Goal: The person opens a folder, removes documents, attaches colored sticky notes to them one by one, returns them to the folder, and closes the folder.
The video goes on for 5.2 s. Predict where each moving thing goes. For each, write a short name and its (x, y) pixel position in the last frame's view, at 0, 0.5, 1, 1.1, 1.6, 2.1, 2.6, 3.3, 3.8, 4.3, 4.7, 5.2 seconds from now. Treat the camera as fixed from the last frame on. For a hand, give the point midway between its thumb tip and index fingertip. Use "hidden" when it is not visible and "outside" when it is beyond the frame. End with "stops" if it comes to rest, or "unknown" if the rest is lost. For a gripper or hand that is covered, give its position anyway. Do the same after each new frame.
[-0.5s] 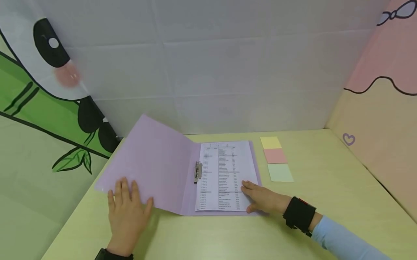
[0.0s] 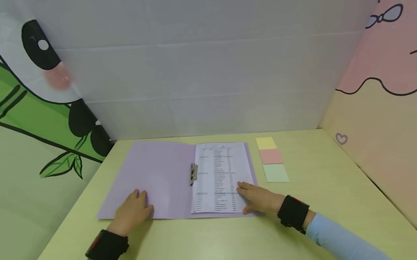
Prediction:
purple folder: (186, 179) (188, 179) (189, 180) (189, 180) (191, 188) (188, 203) (187, 209) stops
stack of printed documents: (222, 178) (223, 177) (222, 178) (222, 178) (225, 185) (226, 202) (227, 209) (230, 207) stops
left hand: (143, 199) (174, 177) (181, 176) (182, 177) (182, 184) (181, 197) (181, 204) unknown

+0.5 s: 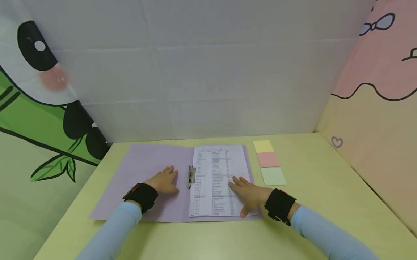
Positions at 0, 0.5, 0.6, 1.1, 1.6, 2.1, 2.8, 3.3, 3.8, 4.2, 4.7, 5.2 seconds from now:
purple folder: (186, 182) (187, 183) (187, 183) (189, 191) (187, 206) (185, 213) stops
stack of printed documents: (221, 180) (220, 180) (220, 181) (224, 188) (224, 205) (225, 212) (229, 210) stops
left hand: (171, 180) (179, 179) (179, 180) (180, 187) (179, 200) (179, 207) unknown

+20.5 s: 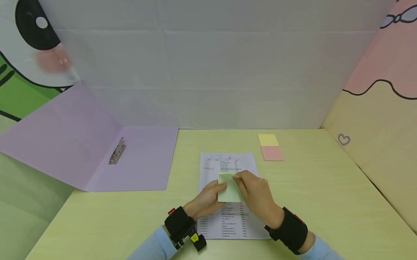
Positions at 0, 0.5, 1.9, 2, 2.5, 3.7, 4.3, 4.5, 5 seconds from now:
green sticky note pad: (230, 189) (231, 190) (233, 188) (236, 187) (267, 171) (279, 172) stops
single green sticky note: (229, 178) (233, 179) (249, 166) (255, 162) (282, 156) (278, 160) (254, 179) (249, 183) (238, 183)
left hand: (225, 179) (225, 179) (226, 180) (230, 178) (259, 165) (244, 165) (232, 176) (229, 178) (220, 176)
right hand: (229, 179) (232, 176) (247, 168) (253, 165) (277, 155) (273, 162) (252, 179) (244, 187) (241, 181)

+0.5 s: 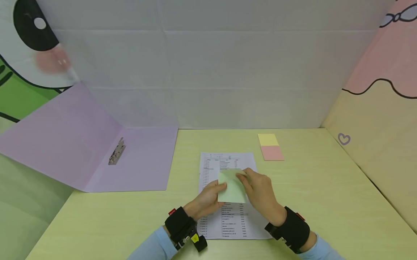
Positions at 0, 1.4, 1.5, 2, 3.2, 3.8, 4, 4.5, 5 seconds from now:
green sticky note pad: (231, 190) (233, 189) (235, 188) (267, 171) (279, 172) stops
single green sticky note: (233, 179) (249, 166) (255, 162) (282, 156) (278, 160) (253, 179) (249, 184) (238, 183) (234, 189)
left hand: (224, 179) (226, 180) (230, 178) (259, 165) (244, 165) (231, 177) (229, 179) (219, 176) (216, 183)
right hand: (232, 177) (247, 168) (252, 165) (277, 155) (272, 162) (252, 180) (244, 187) (240, 181) (239, 180)

